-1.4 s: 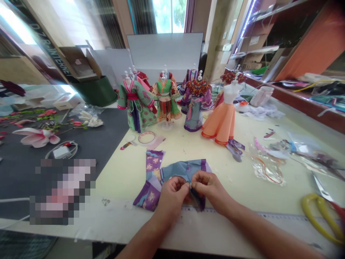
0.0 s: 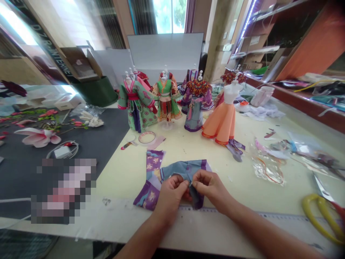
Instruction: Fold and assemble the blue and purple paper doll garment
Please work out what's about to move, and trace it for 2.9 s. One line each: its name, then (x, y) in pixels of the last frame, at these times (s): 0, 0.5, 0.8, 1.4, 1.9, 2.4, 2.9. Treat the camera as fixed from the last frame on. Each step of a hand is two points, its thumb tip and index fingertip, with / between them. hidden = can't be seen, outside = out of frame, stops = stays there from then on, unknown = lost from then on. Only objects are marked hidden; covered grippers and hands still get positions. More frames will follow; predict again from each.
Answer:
small white tape backing strip: hidden hidden (193, 182) (194, 182) (216, 208) (216, 242) hidden
left hand: (191, 180)/(186, 188) (193, 182)/(191, 188) (192, 180)/(191, 186) (189, 177)/(189, 185) (195, 181)/(196, 190) (195, 186)/(199, 193) (194, 188)/(198, 193)
right hand: (194, 183)/(196, 186) (194, 183)/(197, 187) (195, 182)/(198, 185) (197, 182)/(199, 185) (218, 207)/(220, 213) (221, 243)/(218, 244) (218, 230)/(209, 218)

